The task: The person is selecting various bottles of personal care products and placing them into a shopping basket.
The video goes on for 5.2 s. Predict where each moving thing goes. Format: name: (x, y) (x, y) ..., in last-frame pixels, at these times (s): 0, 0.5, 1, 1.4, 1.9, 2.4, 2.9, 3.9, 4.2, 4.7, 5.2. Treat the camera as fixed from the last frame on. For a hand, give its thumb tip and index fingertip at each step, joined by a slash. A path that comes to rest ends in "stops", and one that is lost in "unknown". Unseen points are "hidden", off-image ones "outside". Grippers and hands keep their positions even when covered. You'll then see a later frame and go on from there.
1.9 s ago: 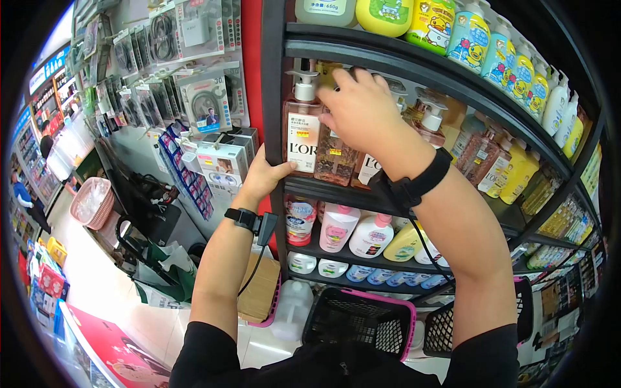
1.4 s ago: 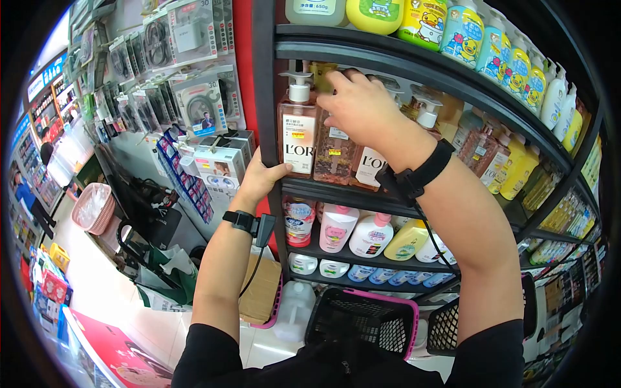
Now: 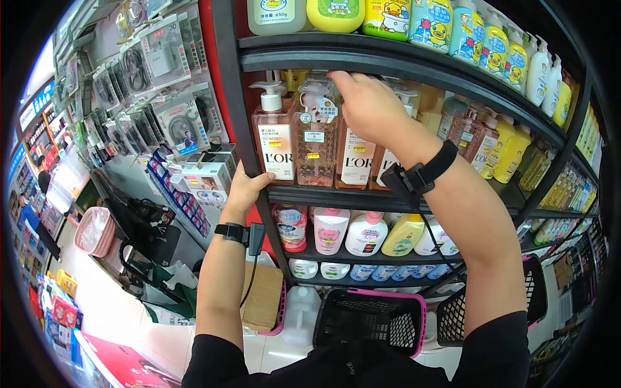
cream bottle with orange pump: hidden hidden hidden hidden hidden (482, 313) (482, 313) (482, 313) (480, 311) (486, 311) (556, 274)
left hand: (271, 175)/(265, 153) (273, 174)/(266, 153) (270, 175)/(264, 154) (264, 173)/(254, 156) (266, 195)/(244, 182) (344, 363)/(341, 363) (349, 369)/(346, 371) (335, 380)/(330, 383) (368, 383)/(359, 385) outside (395, 334)/(385, 331)
right hand: (348, 99)/(338, 82) (308, 108)/(312, 82) (317, 119)/(317, 92) (393, 289)/(397, 271) (488, 335)/(493, 330) (507, 337)/(510, 334) (499, 327)/(502, 318) (471, 323)/(471, 311) (468, 323)/(464, 314) (470, 322)/(465, 315) (529, 285)/(529, 274)

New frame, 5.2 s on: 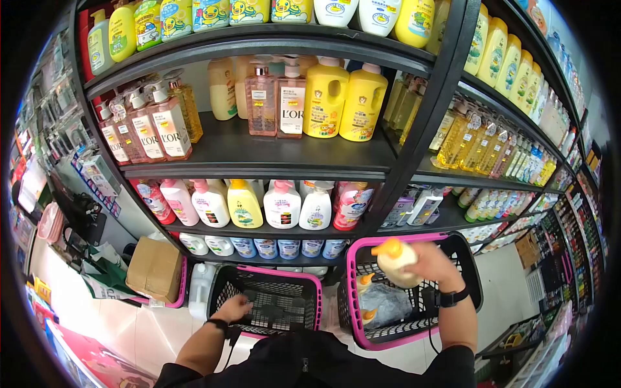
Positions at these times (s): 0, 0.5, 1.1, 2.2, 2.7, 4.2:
cream bottle with orange pump: (399, 264) (283, 171) (266, 112) (258, 110) (258, 113) (257, 119)
left hand: (251, 308)/(246, 304) (274, 209)/(285, 178) (256, 142)/(257, 120) (260, 146)/(247, 116) (254, 135)/(239, 113) (207, 351)/(205, 356)
right hand: (402, 272)/(404, 257) (317, 127)/(311, 134) (287, 80)/(285, 89) (266, 135)/(277, 127) (276, 166)/(290, 140) (379, 325)/(374, 318)

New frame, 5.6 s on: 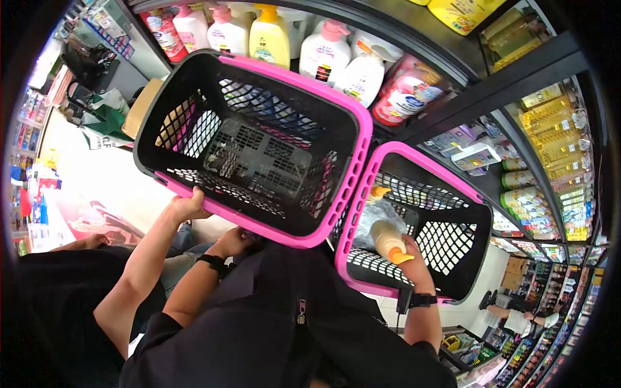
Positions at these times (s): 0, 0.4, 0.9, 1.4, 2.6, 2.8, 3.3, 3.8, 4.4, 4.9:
cream bottle with orange pump: (389, 242) (396, 249) (409, 239) (490, 136) outside outside outside outside stops
cream bottle with orange pump: (376, 195) (376, 195) (376, 195) (376, 195) (376, 195) (376, 195) (376, 195) (376, 195) (369, 196) (389, 208)
left hand: (253, 240)/(252, 231) (241, 251)/(238, 247) (255, 247)/(252, 243) (370, 151)/(380, 94) (389, 24)/outside (381, 35)/outside (366, 41)/(372, 1) (219, 238)/(213, 228) (228, 235)/(220, 227) (219, 250)/(211, 250)
right hand: (393, 257)/(393, 246) (398, 262)/(402, 250) (409, 254)/(414, 241) (505, 137)/(503, 111) outside outside outside (401, 187)/(401, 190) (364, 206)/(373, 197) (390, 219)/(393, 203)

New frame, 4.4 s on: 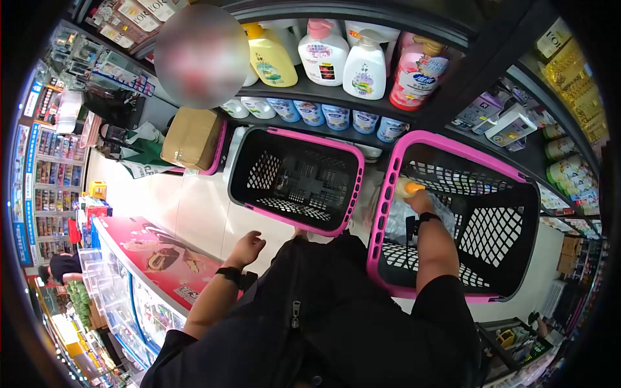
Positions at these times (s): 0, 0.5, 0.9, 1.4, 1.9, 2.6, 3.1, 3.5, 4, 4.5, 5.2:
cream bottle with orange pump: (407, 189) (423, 200) (486, 166) outside outside outside outside outside outside stops
left hand: (264, 243)/(258, 236) (264, 257)/(257, 258) (318, 158)/(318, 139) (414, 16)/outside (428, 22)/outside (434, 13)/outside outside outside (350, 154)/(364, 138) (236, 269)/(232, 268) (258, 272)/(253, 270)
right hand: (402, 201)/(412, 189) (425, 212)/(428, 194) (498, 160)/(497, 131) unknown

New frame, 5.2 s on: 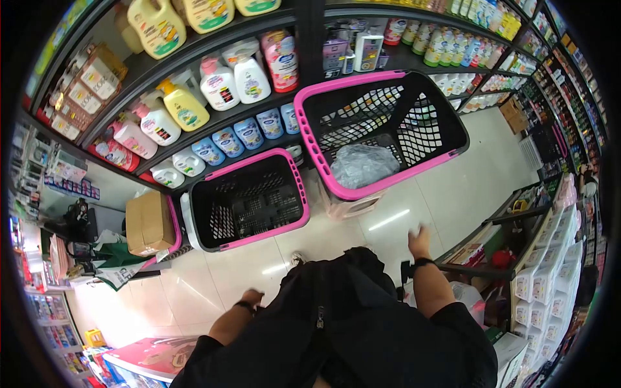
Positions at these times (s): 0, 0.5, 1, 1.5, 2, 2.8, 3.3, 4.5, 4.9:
clear amber pump bottle: outside outside outside outside outside outside outside (412, 128) (416, 135)
left hand: (266, 295)/(262, 298) (327, 258)/(319, 256) (442, 205)/(437, 195) (427, 173)/(425, 165) (412, 161)/(406, 153) outside outside (427, 132)/(405, 105) (425, 137)/(411, 123)
right hand: (409, 234)/(419, 225) (430, 273)/(429, 276) (434, 259)/(433, 261) (453, 195)/(453, 196) (455, 124)/(458, 112) (462, 131)/(456, 110) (463, 129)/(458, 110) (423, 140)/(413, 121) (425, 142)/(414, 124)

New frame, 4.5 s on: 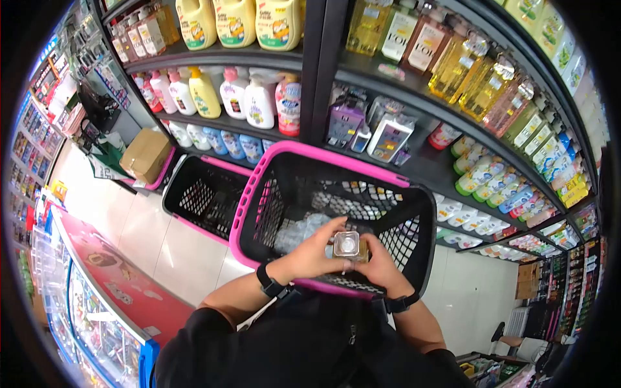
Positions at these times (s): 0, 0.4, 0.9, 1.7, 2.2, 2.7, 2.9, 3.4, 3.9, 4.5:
clear amber pump bottle: (351, 247) (354, 256) (326, 231) (297, 206) stops
clear amber pump bottle: (456, 68) (456, 68) (456, 68) (456, 68) (456, 68) (456, 68) (454, 67) (450, 85) (381, 237) (349, 255)
left hand: (345, 264)/(344, 221) (345, 267)/(346, 243) (309, 219)/(302, 212) (297, 204)/(296, 194) (341, 192)/(335, 181) (456, 74)/(438, 46) (468, 74)/(450, 55) (463, 91)/(453, 78) (388, 253)/(385, 222) (337, 261)/(346, 232)
right hand: (349, 266)/(357, 241) (354, 269)/(358, 245) (390, 289)/(396, 278) (391, 283)/(393, 278) (390, 285)/(393, 279) (430, 293)/(431, 288) (438, 302)/(439, 298) (435, 301)/(437, 297) (387, 258)/(400, 224) (350, 273)/(360, 245)

